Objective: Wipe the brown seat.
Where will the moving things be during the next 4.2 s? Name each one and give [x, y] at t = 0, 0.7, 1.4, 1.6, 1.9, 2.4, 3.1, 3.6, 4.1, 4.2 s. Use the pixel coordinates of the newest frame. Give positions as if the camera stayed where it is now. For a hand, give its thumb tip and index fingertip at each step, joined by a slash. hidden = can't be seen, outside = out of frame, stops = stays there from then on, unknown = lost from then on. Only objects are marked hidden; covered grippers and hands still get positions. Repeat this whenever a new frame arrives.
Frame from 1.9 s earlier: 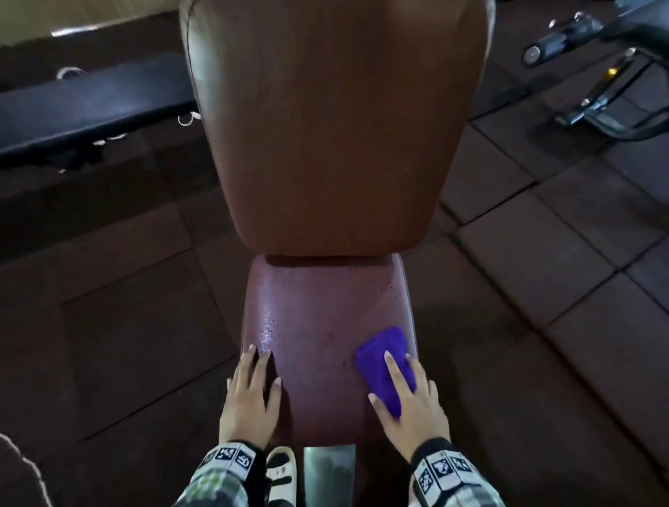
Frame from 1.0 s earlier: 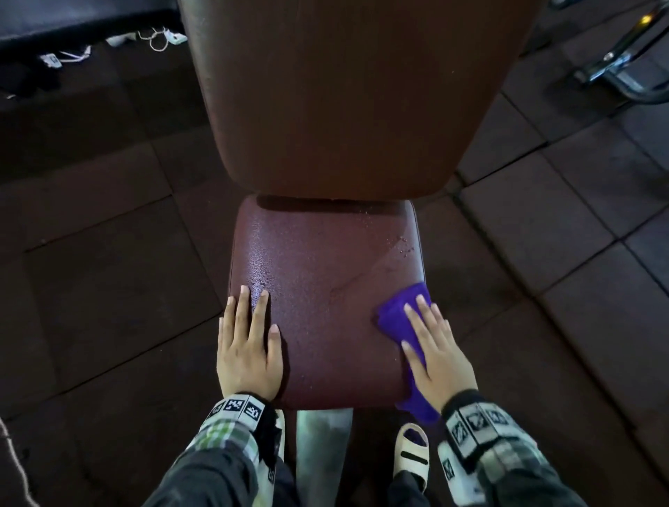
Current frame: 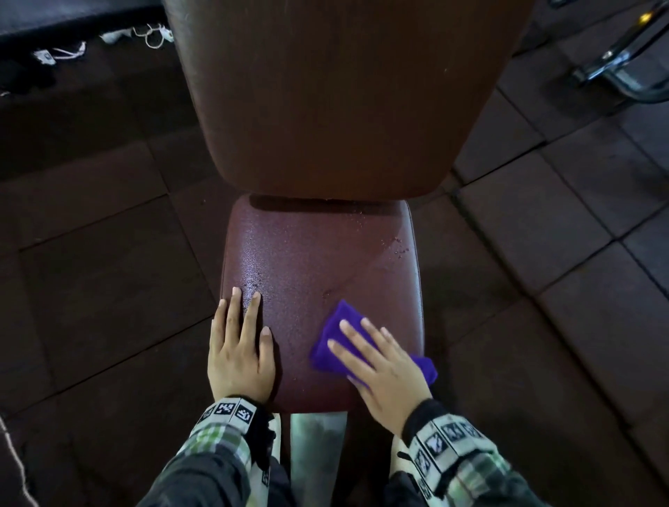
purple cloth: [355, 348] [380, 314] [408, 294] [371, 313] [383, 259] [353, 287] [399, 263] [367, 257] [364, 250] [366, 257]
left hand: [261, 329]/[253, 297] [263, 314]/[252, 282] stops
right hand: [354, 377]/[334, 340] [379, 337]/[369, 301] [398, 297]/[394, 262] [360, 334]/[346, 296] [374, 266]/[365, 234] [342, 296]/[327, 270] [399, 223]/[411, 203] [360, 265]/[348, 229] [353, 255]/[343, 218] [364, 271]/[349, 236]

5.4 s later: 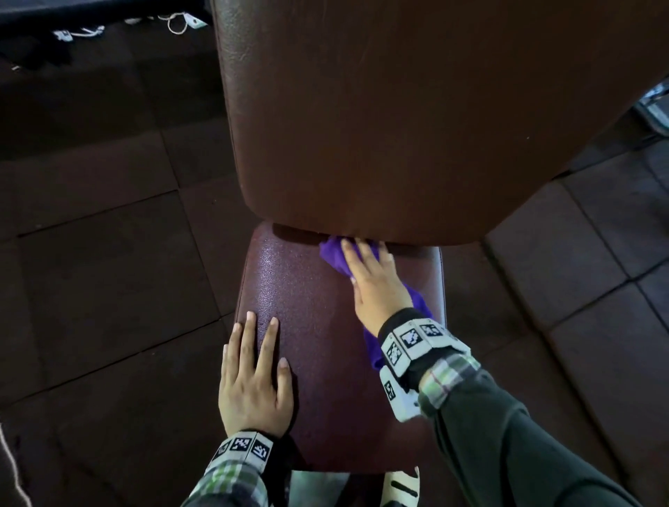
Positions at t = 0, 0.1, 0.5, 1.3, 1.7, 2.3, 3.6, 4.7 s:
purple cloth: [368, 284] [351, 288] [386, 288] [345, 279] [377, 313] [354, 361] [342, 399] [300, 441]
left hand: [280, 358]/[271, 322] [280, 359]/[271, 323] [280, 359]/[272, 322] [279, 359]/[272, 321] [280, 359]/[272, 321] [257, 373]/[243, 336] [338, 400]/[314, 361] [325, 443]/[274, 405]
right hand: [357, 281]/[347, 238] [346, 299]/[322, 256] [389, 293]/[366, 250] [345, 289]/[314, 246] [387, 327]/[351, 290] [372, 385]/[321, 363] [365, 393]/[343, 349] [394, 363]/[390, 323]

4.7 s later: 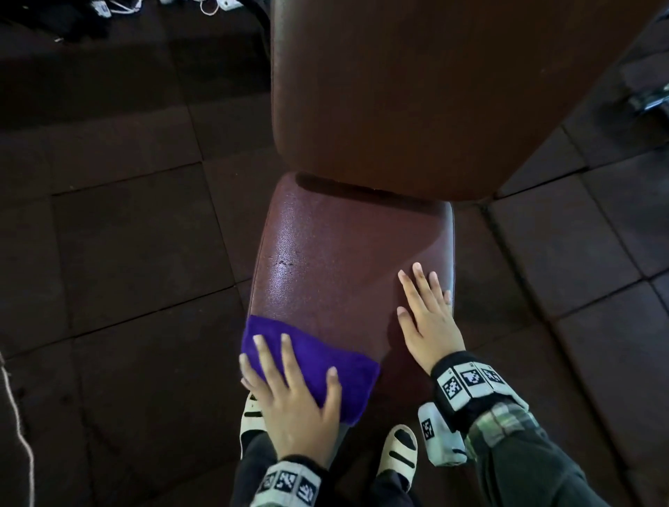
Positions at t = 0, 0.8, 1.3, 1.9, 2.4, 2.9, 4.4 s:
purple cloth: [310, 368] [317, 334] [300, 243] [304, 228] [336, 269] [367, 270] [439, 334]
left hand: [334, 371]/[288, 336] [351, 337]/[328, 295] [317, 226]/[305, 194] [319, 203]/[308, 177] [355, 267]/[360, 237] [315, 257]/[310, 227] [332, 290]/[321, 232]
right hand: [402, 306]/[400, 270] [394, 305]/[410, 269] [391, 305]/[409, 269] [391, 305]/[409, 268] [365, 272]/[383, 243] [367, 272]/[356, 233] [437, 306]/[462, 280]

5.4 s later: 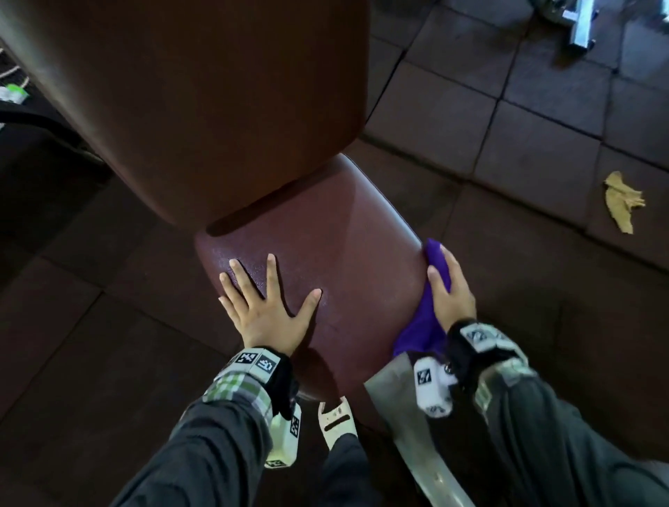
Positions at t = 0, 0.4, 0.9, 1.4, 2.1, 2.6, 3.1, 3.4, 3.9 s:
purple cloth: [428, 306] [418, 331] [397, 351] [360, 376] [293, 354] [293, 347] [246, 318] [236, 298] [225, 273]
left hand: [318, 291]/[268, 255] [318, 294]/[270, 255] [275, 307]/[274, 257] [269, 307]/[271, 259] [245, 331]/[251, 299] [312, 372]/[297, 329] [256, 308]/[222, 290] [253, 297]/[213, 279] [220, 233]/[199, 224]
right hand: [431, 269]/[440, 246] [429, 303]/[454, 286] [414, 325]/[450, 321] [385, 352]/[421, 355] [277, 357]/[306, 319] [360, 349]/[365, 310] [342, 338]/[361, 301] stops

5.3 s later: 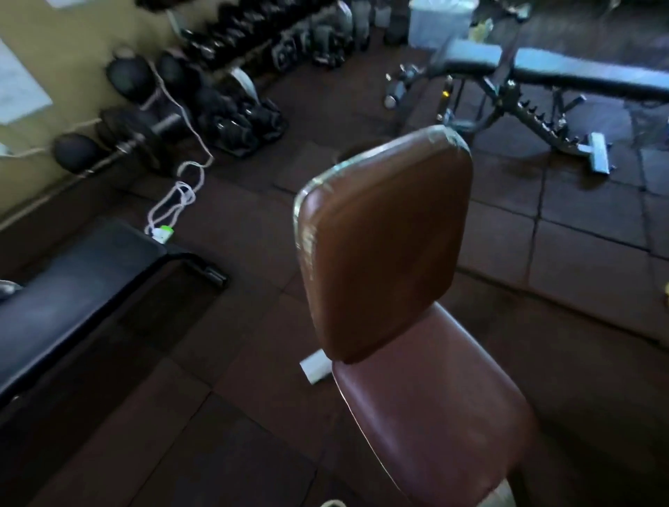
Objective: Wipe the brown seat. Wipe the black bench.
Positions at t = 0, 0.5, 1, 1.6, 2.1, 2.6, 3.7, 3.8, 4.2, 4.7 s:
purple cloth: hidden hidden hidden hidden hidden hidden [123, 266] [119, 265] [142, 253] [127, 253]

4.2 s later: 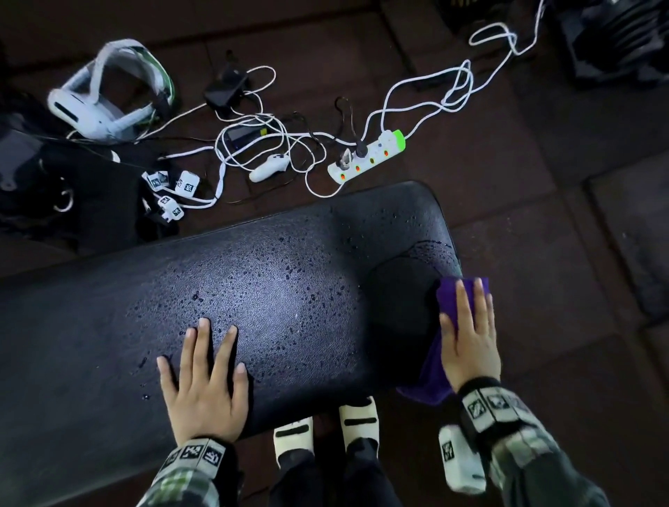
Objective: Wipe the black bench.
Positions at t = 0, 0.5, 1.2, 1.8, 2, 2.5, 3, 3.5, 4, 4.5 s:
purple cloth: [447, 340] [417, 312] [423, 305] [439, 320] [425, 262] [417, 284] [383, 261] [403, 229] [416, 249] [350, 285]
left hand: [238, 364]/[227, 328] [237, 363]/[226, 328] [237, 363]/[225, 328] [230, 348]/[215, 311] stops
right hand: [444, 316]/[461, 283] [400, 300]/[399, 265] [405, 287]/[407, 253] [445, 278]/[461, 250] [432, 210]/[446, 186] [400, 271]/[393, 240] [359, 249]/[349, 215] [390, 207]/[384, 174] [408, 230]/[404, 197] [357, 298]/[306, 284]

